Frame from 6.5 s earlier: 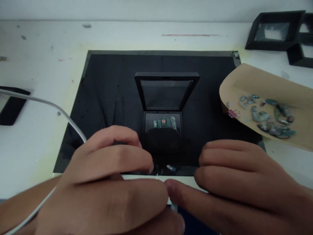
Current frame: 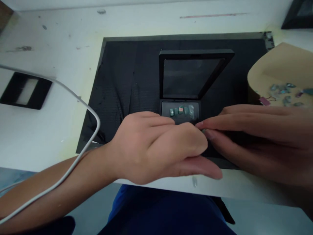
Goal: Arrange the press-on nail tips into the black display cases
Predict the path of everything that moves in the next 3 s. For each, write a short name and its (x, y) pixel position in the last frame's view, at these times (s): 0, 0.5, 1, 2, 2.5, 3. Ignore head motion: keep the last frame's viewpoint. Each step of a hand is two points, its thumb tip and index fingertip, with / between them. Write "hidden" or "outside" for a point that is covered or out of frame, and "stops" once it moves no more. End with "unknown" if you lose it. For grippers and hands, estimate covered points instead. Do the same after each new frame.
long pale gray-green nail tip: hidden hidden hidden hidden (184, 127) (177, 125)
left hand: (237, 160)/(175, 152) (193, 140)/(191, 136) (192, 133)/(194, 125) (177, 129)/(187, 130) (174, 126)/(180, 130) (174, 128)/(172, 131)
right hand: (206, 127)/(203, 134) (198, 128)/(195, 133) (199, 124)/(192, 127) (189, 133)/(183, 124) (190, 128)/(188, 131) (198, 132)/(204, 137)

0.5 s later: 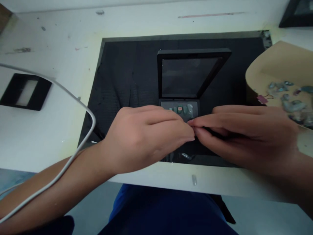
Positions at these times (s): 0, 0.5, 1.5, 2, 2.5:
long pale gray-green nail tip: hidden hidden hidden (183, 127) (176, 124)
left hand: (192, 139)/(189, 135) (190, 132)/(193, 124) (176, 128)/(186, 129) (173, 125)/(179, 130) (173, 127)/(171, 131)
right hand: (197, 127)/(193, 132) (198, 122)/(190, 126) (188, 132)/(182, 124) (189, 127)/(188, 131) (197, 131)/(203, 136)

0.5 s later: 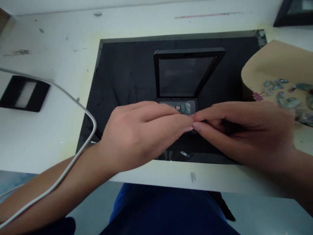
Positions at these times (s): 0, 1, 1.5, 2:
long pale gray-green nail tip: hidden hidden (182, 125) (174, 123)
left hand: (188, 129)/(190, 122) (174, 126)/(184, 127) (171, 124)/(177, 128) (171, 126)/(169, 129)
right hand: (195, 120)/(188, 124) (186, 130)/(180, 122) (187, 126)/(186, 129) (195, 128)/(201, 134)

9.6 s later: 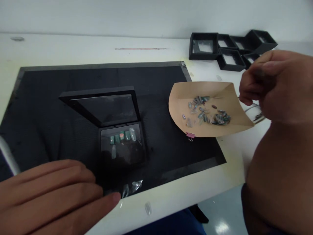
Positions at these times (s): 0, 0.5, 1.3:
long glossy green nail tip: (259, 74) (201, 147) (134, 216)

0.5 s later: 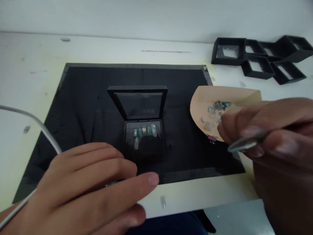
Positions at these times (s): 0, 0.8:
long glossy green nail tip: (243, 144) (169, 197)
right hand: (267, 137)/(245, 138) (189, 205)/(171, 220)

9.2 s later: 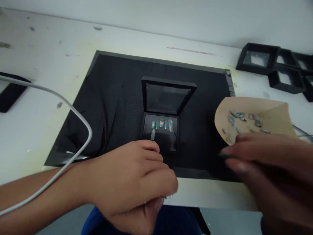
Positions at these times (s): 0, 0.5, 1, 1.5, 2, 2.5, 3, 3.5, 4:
short teal-green nail tip: (224, 155) (167, 140) hidden hidden hidden (167, 143) (167, 142) (159, 135) (159, 135)
left hand: (151, 186)/(163, 199) (168, 209)/(155, 211) (158, 195)/(153, 199) (169, 199)/(154, 193) (163, 184)/(156, 191) (163, 183)/(155, 190) (164, 186)/(155, 191) (176, 224)/(155, 193) (180, 228)/(160, 214)
right hand: (220, 156)/(208, 154) (175, 145)/(169, 144) (167, 143)/(168, 145) (167, 141)/(163, 138) (172, 146)/(166, 145) (178, 148)/(167, 146) (172, 146)/(167, 144) (170, 145)/(164, 139) (172, 148)/(166, 144)

